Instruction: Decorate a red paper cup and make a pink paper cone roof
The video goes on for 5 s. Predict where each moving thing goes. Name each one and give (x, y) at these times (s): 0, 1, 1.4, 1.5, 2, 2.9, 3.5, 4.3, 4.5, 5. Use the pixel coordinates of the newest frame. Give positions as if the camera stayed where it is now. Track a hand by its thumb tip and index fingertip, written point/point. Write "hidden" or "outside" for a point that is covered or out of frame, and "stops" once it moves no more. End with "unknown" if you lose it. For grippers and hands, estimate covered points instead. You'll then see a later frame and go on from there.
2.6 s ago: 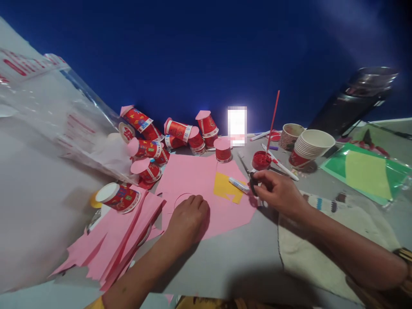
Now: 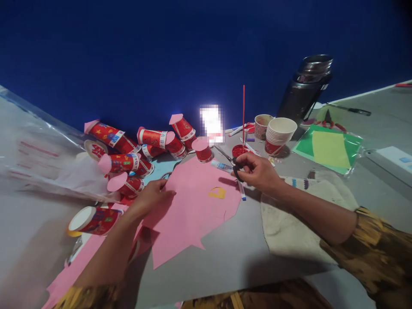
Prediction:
pink paper sheet with curved cutouts: (190, 206) (194, 214) (193, 216) (193, 215) (200, 216) (197, 224) (197, 217) (196, 219) (195, 219) (195, 214)
left hand: (177, 191)/(172, 193) (197, 209)/(195, 187) (190, 198)/(196, 179) (188, 196)/(195, 182) (184, 187)/(187, 189) (186, 196)/(191, 186) (187, 185)/(192, 180) (188, 186)/(195, 187) stops

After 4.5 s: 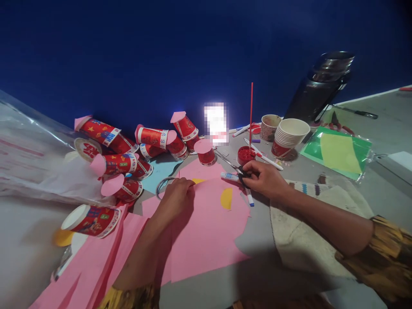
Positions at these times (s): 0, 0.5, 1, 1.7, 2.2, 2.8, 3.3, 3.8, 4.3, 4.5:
black-handled scissors: (236, 169) (235, 166) (233, 163) (302, 184) (300, 180) (301, 182) stops
metal ring: (167, 189) (167, 189) (167, 189) (167, 189) (167, 189) (167, 189) (167, 189) (165, 184) (161, 178) (163, 175)
left hand: (190, 189)/(197, 194) (189, 190)/(197, 191) (194, 185)/(197, 185) (191, 188)/(196, 184) (191, 186)/(196, 184) (191, 190)/(198, 188) (191, 190)/(198, 191) (170, 194)/(176, 198) (156, 191)/(162, 192) (155, 192)/(161, 192)
right hand: (241, 179)/(244, 175) (241, 176)/(242, 173) (240, 171)/(240, 166) (318, 192)/(314, 192) (315, 180)/(313, 190) (252, 175)/(260, 180) (242, 172)/(243, 175) (232, 189)/(233, 189) (230, 208)/(232, 209) (231, 207)/(236, 210)

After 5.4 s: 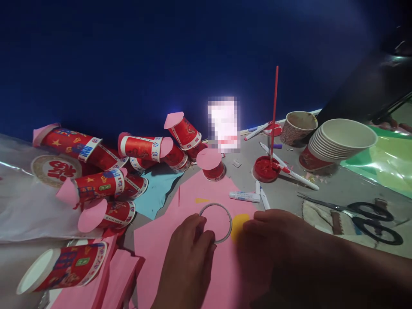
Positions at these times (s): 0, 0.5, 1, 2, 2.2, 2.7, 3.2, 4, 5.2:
left hand: (204, 241)/(213, 238) (208, 241)/(211, 234) (217, 244)/(210, 232) (214, 238)/(198, 211) (214, 236)/(199, 210) (217, 236)/(202, 208) (215, 238)/(198, 212) (214, 234)/(199, 208) (216, 233)/(202, 207)
right hand: (255, 240)/(247, 245) (257, 237)/(254, 243) (250, 240)/(240, 233) unknown

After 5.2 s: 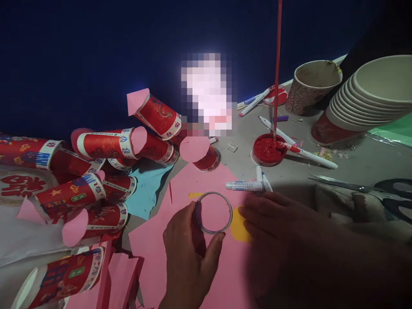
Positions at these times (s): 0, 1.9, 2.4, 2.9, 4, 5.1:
white marker with blue end: (267, 185) (267, 185) (267, 185) (267, 185) (297, 212) (249, 198)
left hand: (215, 229)/(195, 204) (206, 231)/(203, 220) (211, 235)/(214, 235) (213, 236)/(215, 239) (209, 238)/(214, 244) unknown

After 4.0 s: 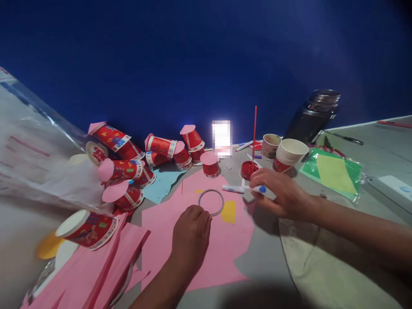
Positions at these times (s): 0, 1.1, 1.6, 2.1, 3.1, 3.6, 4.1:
white marker with blue end: (257, 189) (236, 186) (225, 190) (218, 196) (216, 198) (221, 196) (219, 190)
right hand: (254, 192)/(249, 191) (230, 188)/(226, 185) (220, 189)/(218, 189) (213, 197)/(211, 194) (209, 200)/(210, 199) (210, 192)/(216, 200) (211, 190)/(212, 192)

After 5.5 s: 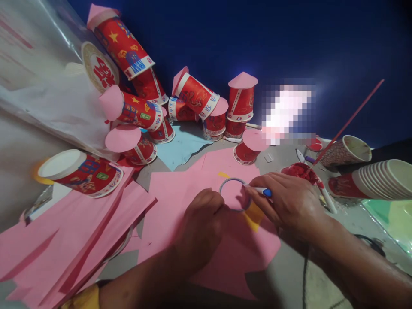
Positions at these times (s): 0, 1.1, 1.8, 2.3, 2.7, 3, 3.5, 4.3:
pink paper sheet with curved cutouts: (211, 225) (211, 225) (211, 225) (211, 225) (211, 225) (205, 221) (218, 252) (221, 233)
metal ring: (234, 195) (235, 195) (205, 166) (197, 166) (198, 166) (198, 166) (198, 166) hidden
white marker with blue end: (258, 190) (298, 186) (308, 210) (298, 224) (306, 226) (305, 227) (311, 227) (294, 234)
left hand: (220, 208)/(222, 225) (229, 211)/(228, 202) (211, 178)/(201, 151) (208, 191)/(201, 174) (197, 201)/(184, 194) (200, 200)/(186, 186) (215, 235)/(202, 216) (200, 222)/(177, 180)
right hand: (247, 190)/(253, 191) (299, 175)/(289, 183) (313, 197)/(302, 208) (292, 219)/(290, 222) (300, 223)/(298, 223) (300, 228)/(297, 227) (303, 224)/(305, 225) (305, 229)/(292, 222)

